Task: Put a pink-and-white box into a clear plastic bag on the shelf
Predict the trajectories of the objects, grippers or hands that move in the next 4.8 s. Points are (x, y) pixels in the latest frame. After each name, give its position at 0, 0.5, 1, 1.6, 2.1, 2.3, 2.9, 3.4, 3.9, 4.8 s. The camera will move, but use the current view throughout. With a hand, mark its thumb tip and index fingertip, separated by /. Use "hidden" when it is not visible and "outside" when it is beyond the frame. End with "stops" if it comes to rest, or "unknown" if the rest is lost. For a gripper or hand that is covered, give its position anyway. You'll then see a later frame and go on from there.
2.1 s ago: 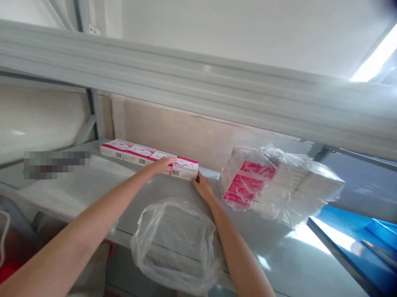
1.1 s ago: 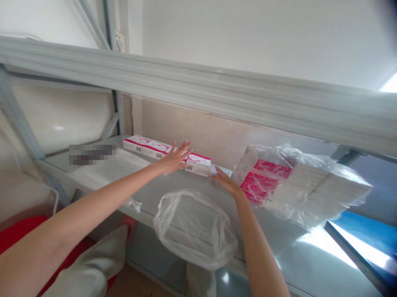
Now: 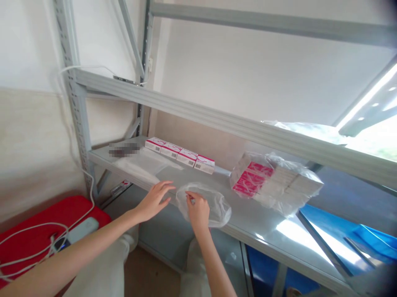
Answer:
empty clear plastic bag: (206, 204) (206, 207) (196, 205) (202, 209) (206, 218) (207, 221) (199, 232) (200, 229) (209, 248) (209, 244)
left hand: (169, 198)/(176, 189) (177, 204)/(177, 193) (191, 212)/(189, 190) (185, 206)/(182, 189) (189, 212)/(186, 207) (190, 215)/(187, 206) (184, 211)/(182, 208) (173, 192)/(171, 194) (185, 243)/(181, 225) (183, 239)/(183, 229)
right hand: (187, 196)/(184, 192) (181, 205)/(184, 196) (203, 203)/(195, 194) (221, 206)/(214, 194) (227, 211)/(218, 198) (227, 212)/(219, 199) (231, 217)/(222, 205) (240, 217)/(235, 210) (234, 213)/(234, 208) (243, 220)/(242, 211)

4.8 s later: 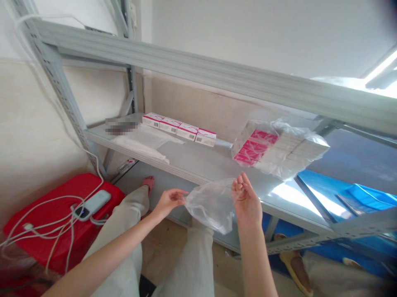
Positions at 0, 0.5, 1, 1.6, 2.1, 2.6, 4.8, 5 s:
empty clear plastic bag: (211, 205) (201, 200) (193, 188) (199, 163) (194, 153) (192, 158) (219, 167) (220, 167)
left hand: (187, 202)/(186, 195) (172, 184)/(171, 183) (166, 159)/(165, 161) (176, 138)/(172, 142) (189, 162)/(186, 168) (184, 150)/(187, 164) (194, 155)/(191, 158) (197, 155)/(193, 154)
right hand: (243, 183)/(243, 176) (248, 190)/(243, 186) (247, 183)/(243, 186) (237, 156)/(238, 160) unknown

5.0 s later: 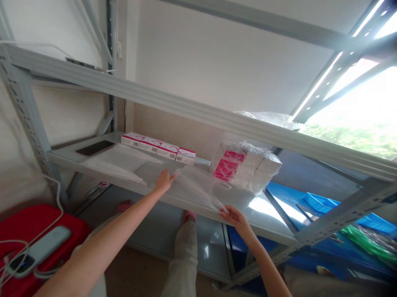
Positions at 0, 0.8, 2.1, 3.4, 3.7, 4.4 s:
empty clear plastic bag: (198, 186) (199, 193) (182, 197) (176, 197) (172, 203) (159, 180)
left hand: (177, 176)/(172, 175) (176, 181)/(169, 188) (158, 202)/(154, 210) (163, 207)/(163, 207) (159, 207)/(160, 208) (153, 193)/(155, 187)
right hand: (223, 214)/(220, 209) (224, 220)/(216, 221) (180, 175)/(183, 174) (187, 176)/(184, 175) unknown

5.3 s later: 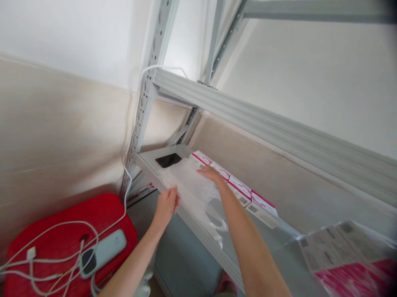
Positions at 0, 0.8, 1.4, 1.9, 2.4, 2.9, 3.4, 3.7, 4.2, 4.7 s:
empty clear plastic bag: (191, 186) (192, 185) (197, 184) (198, 186) (204, 194) (201, 194) (201, 193) (213, 197) (188, 182) (189, 183)
left hand: (177, 186)/(180, 200) (209, 238)/(213, 205) (207, 218)/(209, 223) (205, 214)/(217, 221) (228, 247)/(241, 251) (214, 232)/(220, 226) (212, 230)/(227, 228) (242, 225)/(250, 217) (225, 202)/(228, 196) (230, 200)/(232, 198)
right hand: (198, 171)/(201, 174) (213, 199)/(211, 176) unknown

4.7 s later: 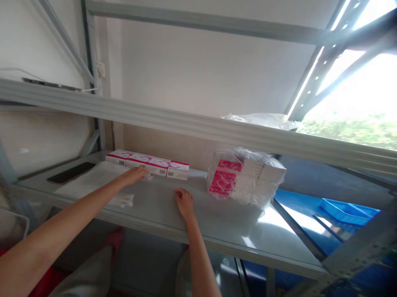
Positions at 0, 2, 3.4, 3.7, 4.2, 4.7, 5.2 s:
pink-and-white box stack: (228, 162) (228, 162) (223, 165) (219, 168) (172, 199) (169, 204) (171, 205)
clear plastic wrapping bag: (226, 158) (226, 158) (223, 161) (219, 163) (173, 198) (171, 202) (176, 202)
left hand: (145, 177)/(149, 175) (190, 198)/(195, 191) (222, 172)/(223, 160) (218, 179)/(213, 162) (178, 235)/(166, 211) (166, 194)/(171, 191) (155, 192)/(164, 186)
right hand: (178, 195)/(174, 192) (187, 192)/(184, 189) (237, 165)/(238, 165) (232, 164)/(236, 168) (188, 191)/(192, 186) (173, 196)/(170, 193) (191, 197)/(188, 186)

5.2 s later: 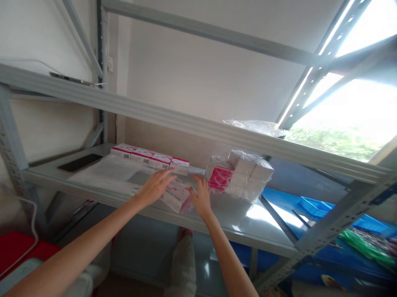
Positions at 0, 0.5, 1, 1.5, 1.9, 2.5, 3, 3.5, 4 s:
clear plastic wrapping bag: (179, 193) (175, 190) (172, 192) (176, 199) (179, 200) (177, 201) (179, 205) stops
left hand: (164, 182)/(172, 178) (147, 171)/(154, 167) (157, 187)/(164, 185) (147, 197)/(156, 194) (159, 189)/(164, 187) (166, 179)/(165, 185) (168, 183)/(171, 179) (166, 184)/(169, 184) (167, 187)/(169, 187)
right hand: (195, 188)/(192, 178) (202, 188)/(198, 181) (182, 191)/(182, 193) (187, 214)/(184, 212) (199, 197)/(193, 195) (193, 189)/(191, 191) (194, 190)/(190, 190) (193, 190)/(191, 189) (194, 205)/(193, 192)

